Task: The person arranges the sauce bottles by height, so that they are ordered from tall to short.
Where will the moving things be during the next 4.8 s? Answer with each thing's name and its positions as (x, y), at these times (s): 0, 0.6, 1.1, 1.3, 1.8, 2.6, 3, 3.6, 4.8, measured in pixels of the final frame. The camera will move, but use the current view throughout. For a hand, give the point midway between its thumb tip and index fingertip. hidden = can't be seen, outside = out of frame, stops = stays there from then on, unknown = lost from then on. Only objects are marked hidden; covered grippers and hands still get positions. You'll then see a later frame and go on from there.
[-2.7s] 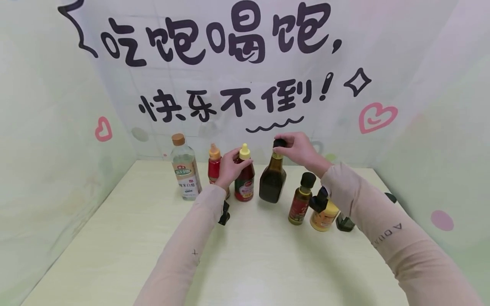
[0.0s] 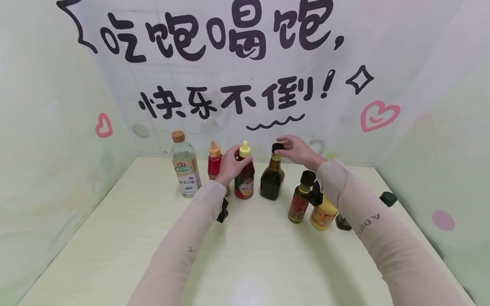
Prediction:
small oil bottle with red label: (299, 201) (299, 201) (299, 201) (299, 201) (299, 201) (301, 201) (301, 201) (301, 201) (302, 188)
yellow squeeze bottle with orange cap: (324, 213) (324, 213) (324, 213) (324, 213) (324, 213) (329, 209) (330, 208) stops
left hand: (249, 151) (244, 146) (254, 149) (266, 154) (302, 174) (312, 186) (312, 190) (313, 189) (313, 176)
right hand: (278, 146) (295, 147) (308, 155) (314, 160) (329, 170) (332, 187) stops

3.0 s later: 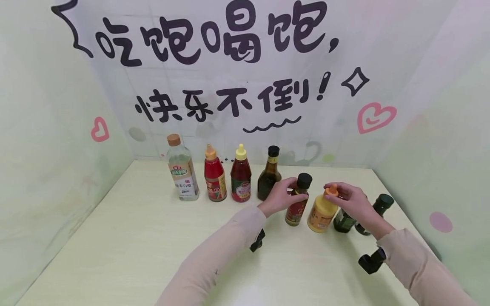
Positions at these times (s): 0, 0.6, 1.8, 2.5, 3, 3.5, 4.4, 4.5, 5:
small oil bottle with red label: (296, 203) (297, 204) (297, 191) (294, 186) stops
left hand: (308, 192) (309, 192) (309, 178) (305, 174) (303, 174) stops

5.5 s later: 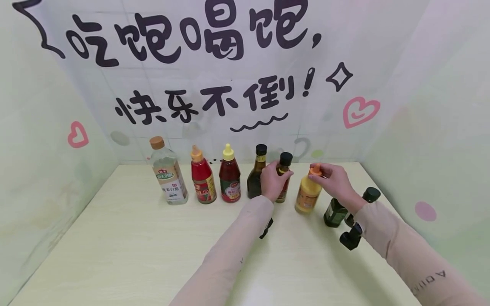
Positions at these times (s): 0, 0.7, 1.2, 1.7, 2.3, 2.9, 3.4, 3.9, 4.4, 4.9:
left hand: (290, 168) (290, 168) (290, 168) (290, 168) (290, 168) (290, 170) (285, 168) (294, 171) (320, 184) (345, 194)
right hand: (312, 172) (310, 164) (308, 164) (309, 165) (307, 165) (310, 165) (318, 159) (334, 159) (360, 165) (372, 181)

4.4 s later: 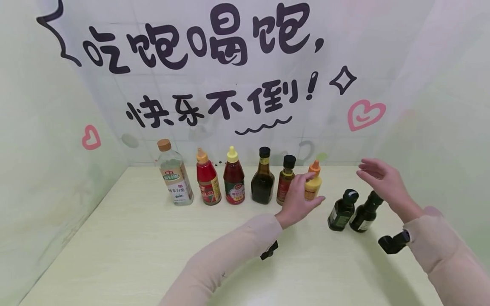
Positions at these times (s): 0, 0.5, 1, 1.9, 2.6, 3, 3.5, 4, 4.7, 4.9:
small square dark green bottle: (342, 211) (342, 211) (342, 211) (343, 212) (343, 211) (342, 210) (337, 204) (335, 197) (332, 192) (331, 190)
small round dark bottle with white label: (364, 214) (364, 214) (364, 214) (368, 207) (375, 206) (379, 207) (375, 207) (374, 197) (367, 192) (366, 189)
left hand: (322, 186) (347, 196) (358, 195) (358, 197) (356, 198) (351, 198) (346, 191) (345, 185) (343, 179) (342, 178)
right hand: (362, 167) (375, 184) (375, 192) stops

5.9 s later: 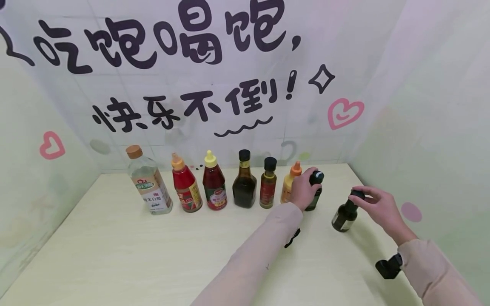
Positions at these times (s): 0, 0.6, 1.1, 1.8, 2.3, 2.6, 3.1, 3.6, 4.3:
small round dark bottle with white label: (345, 214) (345, 215) (344, 215) (343, 209) (342, 202) (337, 199) (331, 197) stops
left hand: (323, 177) (322, 177) (321, 177) (321, 177) (321, 177) (321, 179) (315, 182) (306, 183) (279, 189)
right hand: (354, 194) (353, 195) (353, 195) (353, 190) (351, 182) (345, 178) (337, 176) stops

